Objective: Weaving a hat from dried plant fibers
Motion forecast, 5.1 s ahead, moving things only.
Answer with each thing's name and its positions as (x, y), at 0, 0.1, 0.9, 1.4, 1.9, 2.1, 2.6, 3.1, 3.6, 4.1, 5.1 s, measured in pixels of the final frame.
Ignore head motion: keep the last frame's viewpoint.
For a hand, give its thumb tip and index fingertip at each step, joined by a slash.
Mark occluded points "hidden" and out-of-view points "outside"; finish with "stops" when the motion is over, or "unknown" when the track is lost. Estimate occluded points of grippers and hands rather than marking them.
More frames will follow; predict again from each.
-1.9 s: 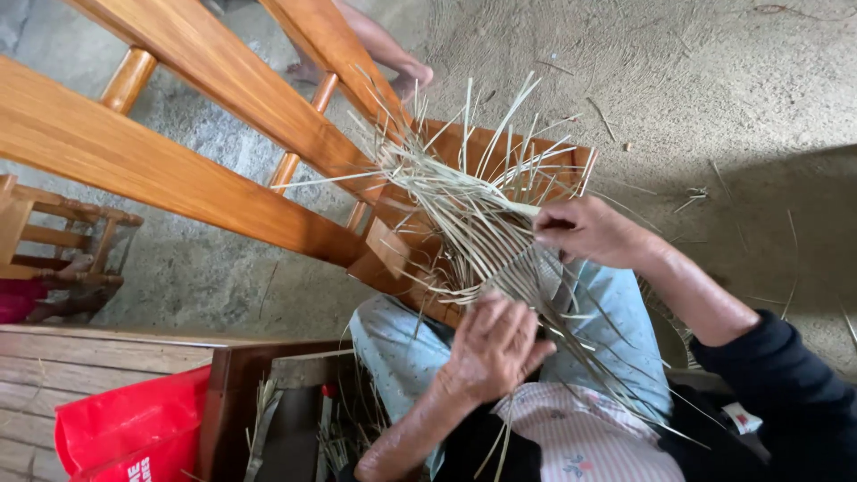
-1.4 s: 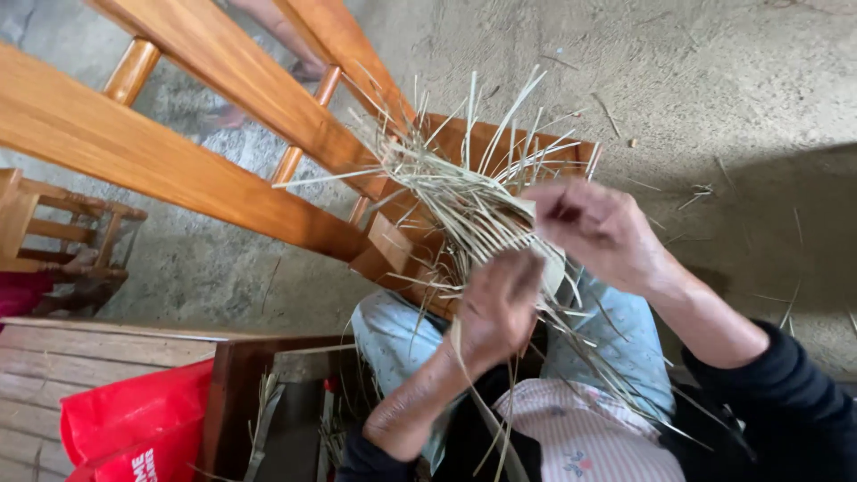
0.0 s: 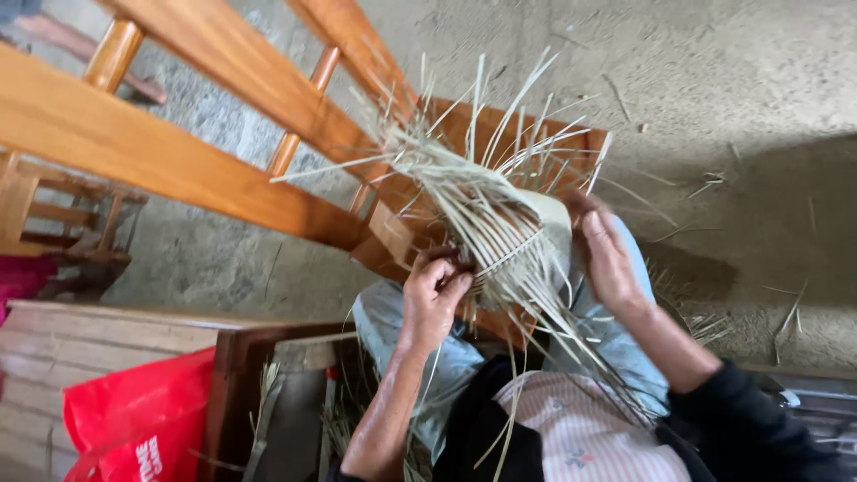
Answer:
partly woven straw hat: (509, 234) (510, 236) (516, 236) (509, 247) (485, 252) (481, 254) (480, 252) (490, 253) (489, 242) (485, 256) (485, 248)
left hand: (472, 277)/(460, 283) (473, 277)/(462, 283) (479, 277)/(473, 275) (481, 290)/(471, 291) (420, 287)/(413, 282) (456, 293)/(452, 291) (464, 294)/(462, 291) (468, 292)/(458, 297) (473, 290)/(465, 288) (470, 290)/(460, 287) (468, 274)/(471, 257)
right hand: (581, 220)/(566, 195) (583, 222)/(559, 200) (578, 260)/(560, 254) (535, 260)/(563, 193) (495, 302)/(505, 221) (490, 297)/(503, 214) (480, 291)/(496, 204) (559, 304)/(552, 227) (469, 287)/(469, 280) (439, 250)/(458, 229) (476, 271)/(477, 271)

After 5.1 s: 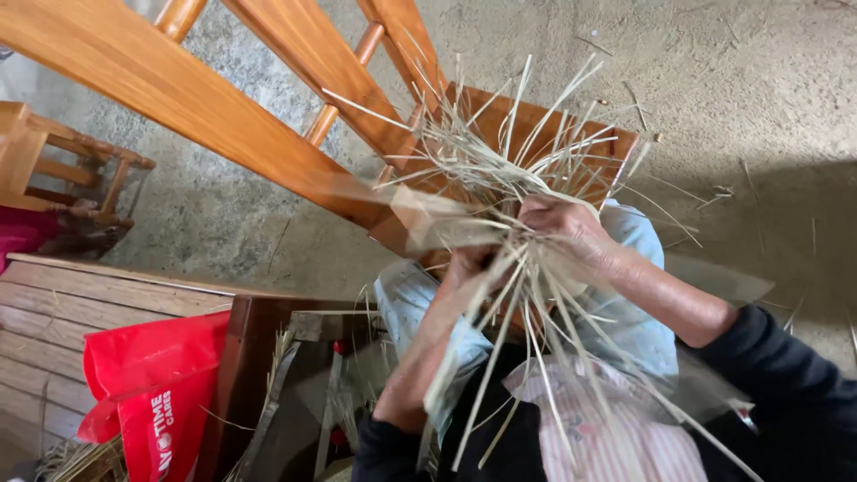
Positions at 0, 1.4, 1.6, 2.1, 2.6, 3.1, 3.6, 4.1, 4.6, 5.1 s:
left hand: (498, 258)/(503, 240) (525, 255)/(504, 271) (535, 259)/(506, 270) (525, 252)/(509, 271) (530, 249)/(504, 223) (531, 258)/(507, 207) (538, 264)/(533, 212) (533, 264)/(518, 203) (547, 258)/(529, 196) (543, 246)/(544, 206)
right hand: (526, 249)/(523, 251) (538, 275)/(541, 254) (538, 251)/(535, 242) (558, 260)/(564, 258) (583, 261)/(568, 247) (562, 268)/(560, 259) (560, 261)/(564, 221) (565, 256)/(562, 230) (550, 250)/(542, 236) (544, 244)/(542, 241)

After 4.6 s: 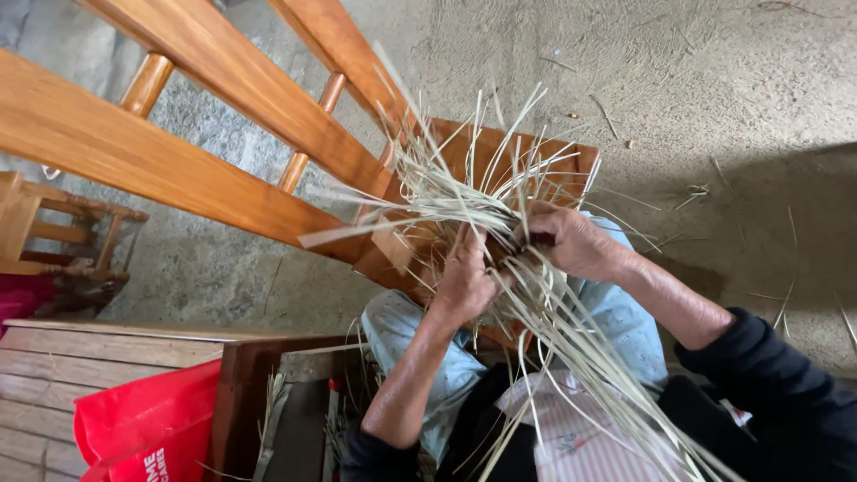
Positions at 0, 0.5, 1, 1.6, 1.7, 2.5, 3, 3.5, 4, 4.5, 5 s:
left hand: (519, 270)/(492, 213) (512, 259)/(507, 221) (509, 252)/(502, 219) (511, 256)/(507, 229) (507, 254)/(504, 227) (519, 250)/(506, 229) (501, 260)/(506, 231) (501, 254)/(505, 227) (512, 246)/(507, 227) (515, 250)/(513, 215) (500, 210)/(500, 204)
right hand: (520, 262)/(510, 249) (513, 258)/(511, 255) (517, 249)/(521, 249) (520, 255)/(523, 249) (526, 263)/(526, 252) (531, 287)/(528, 272) (538, 272)/(536, 261) (541, 255)/(531, 244) (549, 232)/(534, 209) (521, 224)/(510, 192) (502, 280)/(499, 243)

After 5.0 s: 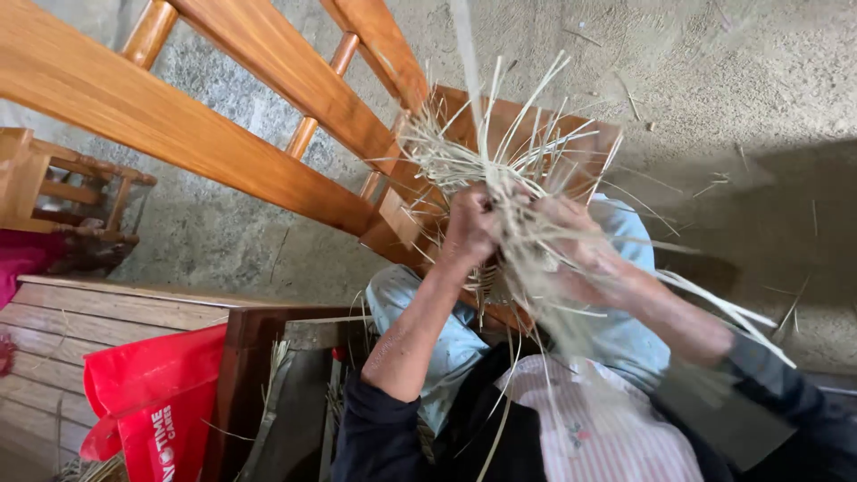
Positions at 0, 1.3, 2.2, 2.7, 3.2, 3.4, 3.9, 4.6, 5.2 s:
partly woven straw hat: (514, 221) (519, 233) (521, 240) (517, 238) (510, 233) stops
left hand: (519, 198)/(520, 192) (480, 270)/(481, 268) (507, 294)/(480, 277) (496, 279)/(478, 292) (573, 298)/(534, 278) (572, 305)/(535, 283) (570, 298)/(538, 282) (570, 292)/(535, 276) (569, 302)/(533, 274)
right hand: (518, 270)/(517, 232) (572, 261)/(561, 241) (584, 257)/(576, 252) (577, 257)/(566, 249) (547, 238)/(545, 230) (544, 240)/(541, 233) (539, 239)/(533, 233) (543, 214)/(544, 224) (660, 237)/(666, 213)

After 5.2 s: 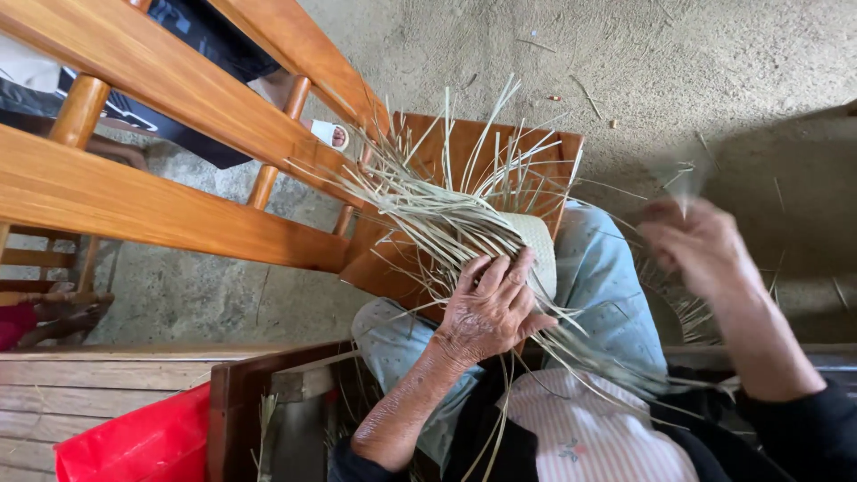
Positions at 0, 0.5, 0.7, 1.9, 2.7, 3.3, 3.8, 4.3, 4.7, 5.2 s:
partly woven straw hat: (493, 248) (488, 251) (480, 251) (491, 242) (470, 261) (478, 253) (484, 254) stops
left hand: (556, 316)/(518, 289) (579, 362)/(543, 323) (576, 372)/(553, 331) (529, 246)/(524, 246) (455, 306)/(441, 314) (354, 344)/(343, 346) (471, 295)/(457, 289) (464, 289)/(451, 292) (462, 301)/(453, 302) (450, 295)/(458, 297)
right hand: (646, 237)/(650, 211) (540, 256)/(521, 236) (535, 258)/(517, 241) (535, 277)/(536, 227) (502, 273)/(493, 257) (449, 292)/(438, 227) (562, 240)/(557, 195) (560, 291)/(540, 221) (519, 302)/(502, 248) (487, 305)/(472, 296)

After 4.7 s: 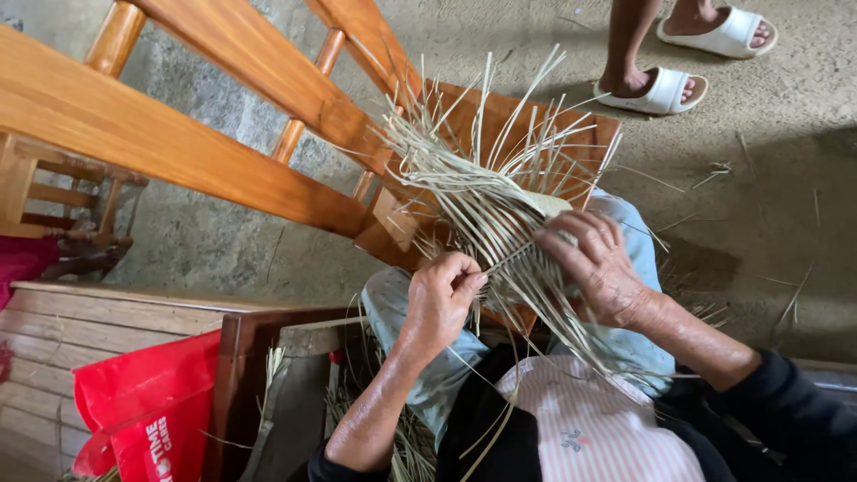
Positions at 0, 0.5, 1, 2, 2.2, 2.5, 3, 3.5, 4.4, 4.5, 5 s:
left hand: (488, 280)/(479, 280) (476, 272)/(484, 275) (499, 275)/(488, 275) (501, 274)/(485, 240) (496, 269)/(483, 236) (496, 271)/(483, 255) (489, 269)/(475, 258) (492, 270)/(477, 251) (504, 265)/(485, 244) (513, 262)/(493, 234) (506, 256)/(489, 246)
right hand: (546, 288)/(537, 231) (516, 285)/(501, 274) (527, 279)/(506, 263) (502, 235)/(514, 220) (477, 239)/(488, 217) (503, 265)/(510, 241) (489, 270)/(514, 246) (491, 222)/(487, 216) (505, 251)/(511, 242) (500, 242)/(517, 237) (513, 277)/(507, 260)

